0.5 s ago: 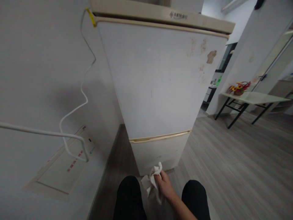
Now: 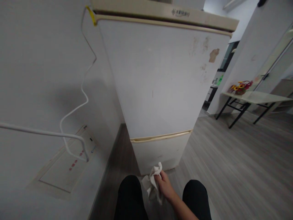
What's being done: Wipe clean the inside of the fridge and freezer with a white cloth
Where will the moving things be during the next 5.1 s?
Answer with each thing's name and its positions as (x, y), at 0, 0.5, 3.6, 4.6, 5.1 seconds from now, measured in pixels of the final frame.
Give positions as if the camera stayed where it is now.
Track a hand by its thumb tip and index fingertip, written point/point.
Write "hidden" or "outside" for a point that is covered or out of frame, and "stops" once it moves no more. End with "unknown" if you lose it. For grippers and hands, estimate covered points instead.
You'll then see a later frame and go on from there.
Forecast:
white cloth: (153, 181) (150, 180) (138, 138) (141, 139) (141, 139)
right hand: (155, 173)/(152, 173) (150, 173)/(148, 172) outside outside outside

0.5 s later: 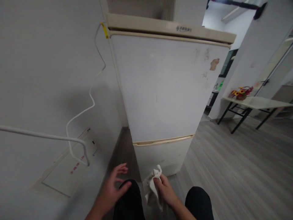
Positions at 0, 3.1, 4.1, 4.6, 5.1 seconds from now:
white cloth: (153, 185) (142, 141) (144, 142) stops
smartphone: hidden (197, 2) outside outside outside
left hand: (127, 183)/(124, 168) (143, 142)/(142, 136) (144, 144)/(144, 139) stops
right hand: (154, 177)/(151, 176) outside/(191, 3) outside outside outside

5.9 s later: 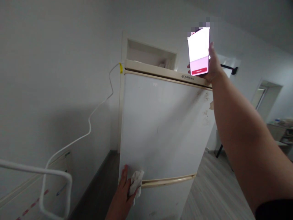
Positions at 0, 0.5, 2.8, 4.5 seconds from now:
smartphone: (199, 51) (208, 58) (207, 60) (206, 59)
right hand: (205, 43)/(191, 54) (222, 43)/(203, 52) (209, 57)/(201, 54) (216, 52)/(199, 55)

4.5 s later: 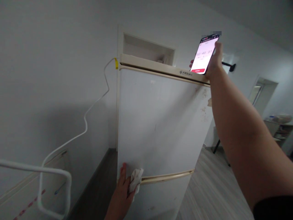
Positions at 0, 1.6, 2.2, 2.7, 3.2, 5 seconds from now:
white cloth: (136, 181) (136, 181) (136, 181) (135, 182) (121, 188) outside
large white fridge door: (161, 127) (161, 127) (161, 127) (161, 127) (164, 126) (174, 129)
left hand: (132, 185)/(135, 174) (134, 185)/(135, 176) (133, 186)/(135, 180) (129, 188)/(134, 179) (123, 190)/(123, 182) outside

